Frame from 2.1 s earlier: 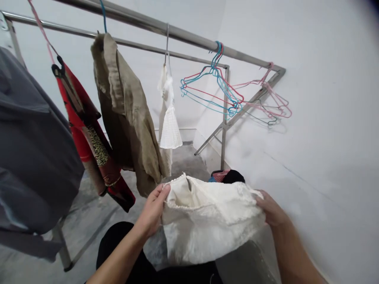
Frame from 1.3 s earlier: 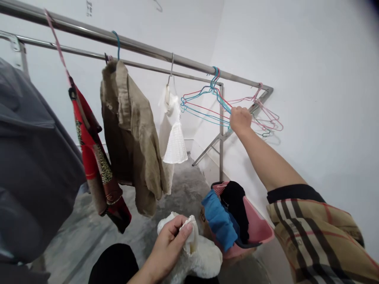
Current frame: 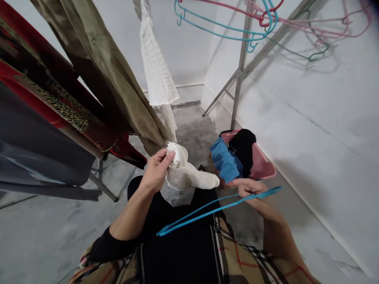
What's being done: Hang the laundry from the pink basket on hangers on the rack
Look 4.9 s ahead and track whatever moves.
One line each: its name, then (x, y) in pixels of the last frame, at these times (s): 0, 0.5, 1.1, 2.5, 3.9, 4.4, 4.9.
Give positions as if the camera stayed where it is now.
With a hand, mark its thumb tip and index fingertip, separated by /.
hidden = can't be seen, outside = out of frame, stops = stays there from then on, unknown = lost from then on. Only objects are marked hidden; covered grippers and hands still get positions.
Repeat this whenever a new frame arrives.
cream lace top: (184, 174) (183, 174) (183, 173) (190, 179) (187, 180) (191, 179) (191, 179)
blue wire hanger: (219, 205) (229, 183) (227, 176) (207, 183) (179, 166) (194, 163) (199, 161)
left hand: (176, 152)/(178, 150) (181, 159)/(178, 147) (179, 162)/(173, 145) (169, 186)/(172, 185) (156, 177)/(157, 175) (166, 177)/(169, 169) (148, 161)/(147, 153)
right hand: (239, 192)/(232, 184) (246, 187)/(239, 185) (244, 180)/(237, 180) unknown

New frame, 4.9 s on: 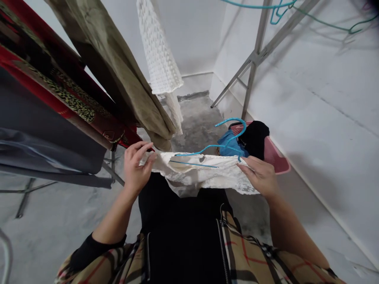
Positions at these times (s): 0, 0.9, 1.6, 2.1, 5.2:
cream lace top: (198, 172) (209, 210) hidden (195, 37) (212, 83)
blue wire hanger: (207, 154) (224, 141) outside outside hidden
blue ruffled blouse: (231, 144) (231, 144) (231, 144) (231, 144) (183, 185)
left hand: (154, 153)/(153, 145) (184, 140)/(187, 133) (179, 159)/(182, 151) (181, 156)/(185, 149) (190, 191)/(190, 180)
right hand: (239, 165)/(235, 161) (279, 173)/(269, 169) outside outside unknown

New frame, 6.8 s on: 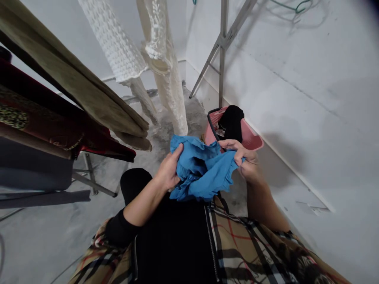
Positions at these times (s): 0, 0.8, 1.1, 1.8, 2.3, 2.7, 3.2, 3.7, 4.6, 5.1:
blue ruffled blouse: (201, 170) (183, 168) (201, 158) (197, 161) (181, 150) (204, 159) (176, 189) (167, 171) (166, 153) (166, 172)
left hand: (183, 144)/(193, 149) (170, 147)/(184, 152) (172, 158)/(176, 160) (186, 139)/(189, 136) (145, 113)/(149, 106) (136, 110)/(145, 104) (189, 159)/(199, 162) (170, 146)/(182, 148) (169, 133)/(178, 134) (165, 135)/(158, 135)
right hand: (229, 158)/(237, 167) (199, 155)/(196, 153) (225, 131)/(224, 132) (205, 137)/(198, 133) (220, 131)/(212, 117) (281, 107)/(267, 100) outside outside outside outside

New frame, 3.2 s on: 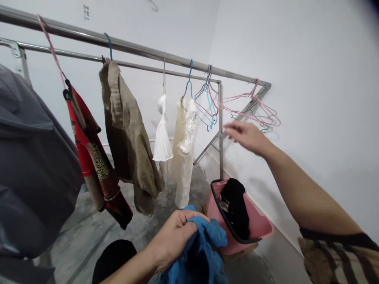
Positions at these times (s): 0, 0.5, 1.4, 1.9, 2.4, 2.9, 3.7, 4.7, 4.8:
blue ruffled blouse: (198, 252) (191, 232) (188, 215) (184, 237) (188, 227) (186, 221) (188, 223) (190, 230) (190, 231)
turquoise wire hanger: (207, 103) (207, 100) (218, 101) (236, 121) (229, 177) (222, 244) (213, 195) (181, 201) (187, 207)
red wire hanger: (207, 96) (209, 97) (229, 102) stops
left hand: (210, 221)/(216, 228) (197, 208)/(202, 213) (193, 198)/(197, 200) (189, 199)/(181, 198) (183, 195)/(179, 198) (197, 216)/(196, 218) (187, 196)/(191, 186) (159, 211)/(164, 201) (159, 216)/(164, 206)
right hand: (226, 130)/(222, 129) (216, 110)/(214, 99) (236, 104)/(233, 101) (237, 131)/(237, 129) unknown

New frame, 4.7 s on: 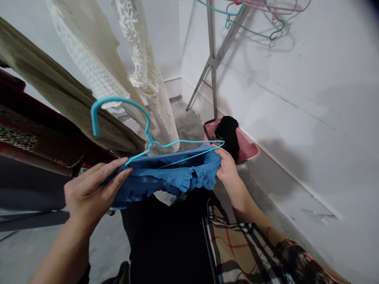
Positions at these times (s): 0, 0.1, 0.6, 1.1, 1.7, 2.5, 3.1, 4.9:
blue ruffled blouse: (172, 175) (172, 175) (168, 174) (167, 172) (183, 160) (219, 144) (175, 52) (203, 73)
turquoise wire hanger: (157, 151) (166, 156) (156, 155) (159, 148) (196, 129) (246, 71) outside hidden
black garment with white lace collar: (228, 134) (228, 134) (228, 134) (228, 134) (228, 134) (228, 134) (228, 134) (247, 105)
left hand: (128, 169)/(128, 158) (131, 172)/(132, 162) (125, 169)/(125, 160) (132, 159)/(131, 153) (124, 148)/(120, 136) (154, 147)/(150, 134) (150, 158)/(151, 149) (193, 152)/(191, 151)
right hand: (214, 150)/(214, 145) (216, 148)/(216, 143) (208, 163)/(204, 152) (202, 147)/(198, 144) (234, 135)/(226, 133) (291, 94)/(287, 93) outside (273, 79)/(257, 84)

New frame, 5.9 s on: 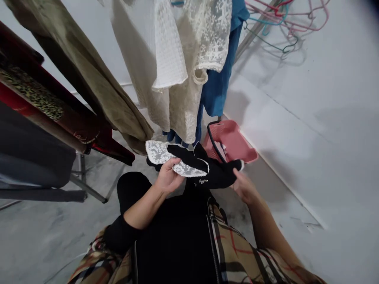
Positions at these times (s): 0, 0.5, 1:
black garment with white lace collar: (195, 166) (188, 177) (201, 188)

